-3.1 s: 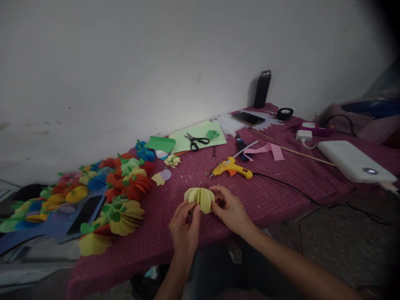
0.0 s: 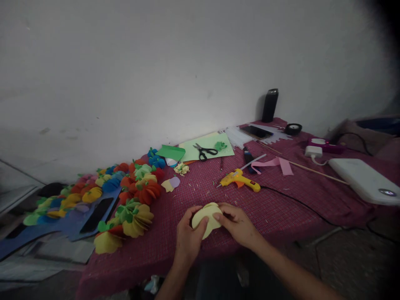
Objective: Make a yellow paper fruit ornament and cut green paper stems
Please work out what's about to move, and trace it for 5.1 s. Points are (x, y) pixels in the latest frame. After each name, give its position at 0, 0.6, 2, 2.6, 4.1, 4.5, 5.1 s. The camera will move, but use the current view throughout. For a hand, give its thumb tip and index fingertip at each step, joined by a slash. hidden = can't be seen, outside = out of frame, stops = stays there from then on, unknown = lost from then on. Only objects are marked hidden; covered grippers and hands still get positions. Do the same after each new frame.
left hand: (206, 217)/(202, 209) (201, 214)/(198, 207) (208, 233)/(214, 225) (204, 225)/(215, 219) unknown
right hand: (216, 213)/(216, 223) (215, 211)/(214, 199) (222, 223)/(217, 224) (240, 181)/(234, 176) (215, 148)/(214, 144) (214, 148)/(213, 144) (206, 171)/(203, 173)

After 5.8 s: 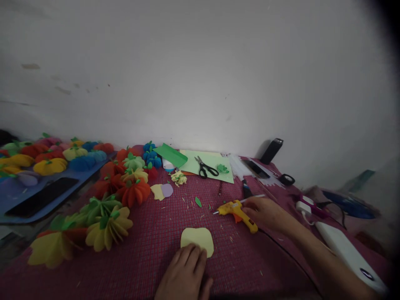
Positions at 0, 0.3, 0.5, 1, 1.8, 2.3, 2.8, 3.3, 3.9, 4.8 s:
yellow hot glue gun: (236, 210) (236, 211) (236, 211) (242, 210) (235, 219) (222, 224) (218, 224) stops
left hand: (210, 278)/(208, 253) (212, 284)/(211, 259) (209, 286)/(210, 260) (210, 285)/(207, 252) (208, 281)/(205, 256) stops
right hand: (244, 208)/(244, 209) (239, 219)/(241, 216) (241, 220)/(241, 216) (246, 225)/(242, 221) (239, 244)/(229, 238) (220, 241)/(220, 241) (216, 239)/(223, 246) (216, 239)/(222, 245) (216, 238)/(223, 245) (219, 241)/(217, 240)

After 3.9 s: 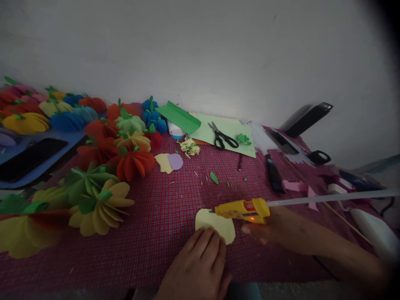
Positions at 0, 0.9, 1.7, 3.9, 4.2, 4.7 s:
small green paper leaf stem: (214, 178) (214, 178) (214, 178) (224, 184) (246, 220) (221, 206)
yellow hot glue gun: (249, 212) (253, 213) hidden (275, 211) (278, 205) (278, 205)
left hand: (231, 274)/(225, 242) (231, 274)/(226, 241) (228, 272)/(230, 246) (222, 177)/(220, 181) (245, 201)/(238, 206) (203, 231)/(207, 232)
right hand: (243, 227)/(248, 232) (248, 232)/(242, 227) unknown

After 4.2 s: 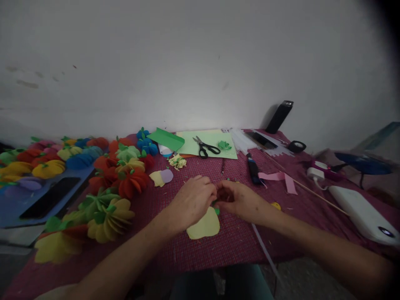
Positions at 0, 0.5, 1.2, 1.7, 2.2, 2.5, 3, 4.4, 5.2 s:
small green paper leaf stem: (216, 209) (201, 203) (197, 206) stops
left hand: (214, 195)/(211, 200) (190, 227)/(195, 228) (188, 233)/(196, 228) (188, 231)/(195, 229) (189, 232)/(196, 231) (189, 232)/(197, 232) (188, 232)/(197, 231) (188, 233)/(198, 230) (188, 231)/(196, 226)
right hand: (217, 205)/(213, 197) (201, 200)/(202, 198) (197, 202)/(197, 203) (197, 204)/(197, 205) (197, 204)/(197, 206) (198, 205)/(196, 206) (197, 205)/(196, 206) (197, 205)/(195, 205) (207, 196)/(200, 199)

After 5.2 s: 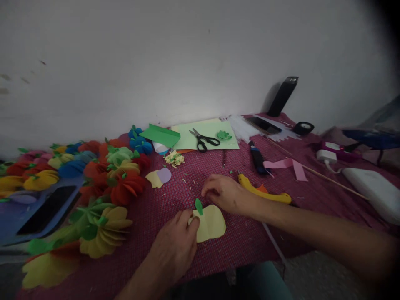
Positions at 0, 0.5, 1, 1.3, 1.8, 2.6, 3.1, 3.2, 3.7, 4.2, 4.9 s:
yellow layered paper fruit ornament: (208, 223) (208, 223) (208, 223) (208, 223) (208, 223) (206, 224) (204, 228) (205, 229) (205, 232) (205, 230) (196, 219)
small green paper leaf stem: (199, 206) (199, 206) (199, 206) (199, 206) (199, 206) (199, 206) (199, 209) (199, 210) (203, 211) (204, 208) (189, 206)
left hand: (191, 234)/(200, 228) (190, 235)/(197, 231) (191, 235)/(197, 232) (190, 235)/(197, 232) (193, 235)/(204, 217) (199, 240)/(194, 221) (196, 236)/(189, 208) (196, 236)/(189, 207) (191, 231)/(178, 208) (201, 245)/(188, 225) (199, 236)/(183, 210)
right hand: (209, 194)/(202, 198) (209, 210)/(203, 213) (207, 214)/(200, 215) (208, 212)/(201, 215) (222, 204)/(221, 204) (214, 210)/(212, 201) (218, 223)/(214, 215) (217, 226)/(214, 216) (214, 231)/(209, 215) (212, 227)/(211, 227) (206, 252)/(198, 240)

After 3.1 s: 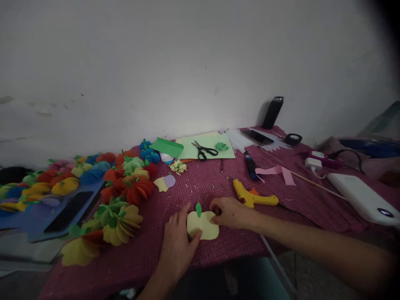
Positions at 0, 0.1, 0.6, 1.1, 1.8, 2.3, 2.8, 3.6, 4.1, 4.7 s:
yellow layered paper fruit ornament: (203, 225) (204, 226) (204, 228) (204, 225) (196, 214) (203, 221) (202, 230) stops
small green paper leaf stem: (199, 209) (199, 210) (202, 210) (203, 207) (190, 204) (205, 221) (203, 213) (198, 209) stops
left hand: (196, 231)/(190, 207) (196, 231)/(190, 205) (192, 224)/(181, 206) (199, 235)/(189, 217) (198, 227)/(185, 206) (192, 236)/(198, 230) (194, 233)/(190, 223) (189, 224)/(188, 212) (210, 245)/(211, 229) (210, 247)/(208, 229)
right hand: (215, 220)/(212, 214) (214, 222)/(212, 215) (211, 226)/(208, 214) (209, 222)/(208, 223) (203, 237)/(197, 228) (218, 224)/(207, 200) (211, 221)/(210, 223) (208, 215)/(205, 211) (210, 215)/(208, 212) (275, 206)/(248, 193)

